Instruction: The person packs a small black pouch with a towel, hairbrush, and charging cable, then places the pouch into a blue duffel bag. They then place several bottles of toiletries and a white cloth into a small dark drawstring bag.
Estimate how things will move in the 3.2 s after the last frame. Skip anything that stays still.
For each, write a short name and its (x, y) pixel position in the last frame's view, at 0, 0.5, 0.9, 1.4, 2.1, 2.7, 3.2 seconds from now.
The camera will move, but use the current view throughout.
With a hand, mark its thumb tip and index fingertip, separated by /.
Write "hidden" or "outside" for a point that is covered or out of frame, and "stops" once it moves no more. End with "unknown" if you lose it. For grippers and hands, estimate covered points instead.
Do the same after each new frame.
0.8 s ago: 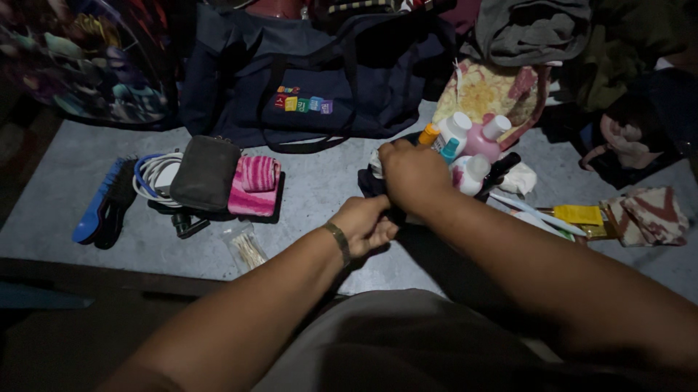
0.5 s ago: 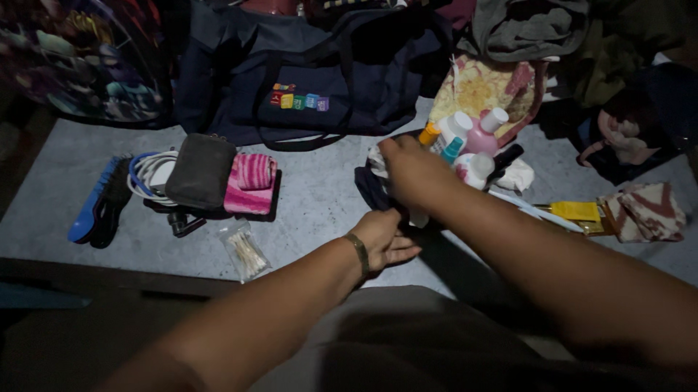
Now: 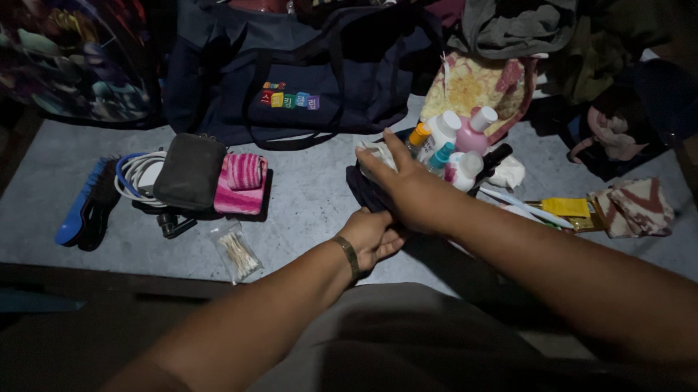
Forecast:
dark drawstring bag with toiletry bottles: (417, 185) (414, 187) (414, 188) (413, 189) (411, 192) (430, 202) (403, 203)
white cloth: (378, 160) (376, 159) (387, 167) (388, 162) (388, 164) (403, 176) (363, 185)
left hand: (392, 216)/(393, 213) (392, 217)/(394, 215) (390, 211)/(386, 213) (394, 211)/(390, 212) (369, 207)/(371, 217) (407, 138)/(390, 138) (367, 137)/(361, 159)
right hand: (396, 214)/(356, 155) (389, 205)/(356, 151) (408, 215)/(420, 177) (401, 206)/(414, 196) (410, 211)/(410, 206) (494, 127)/(461, 148) (461, 151)/(439, 161)

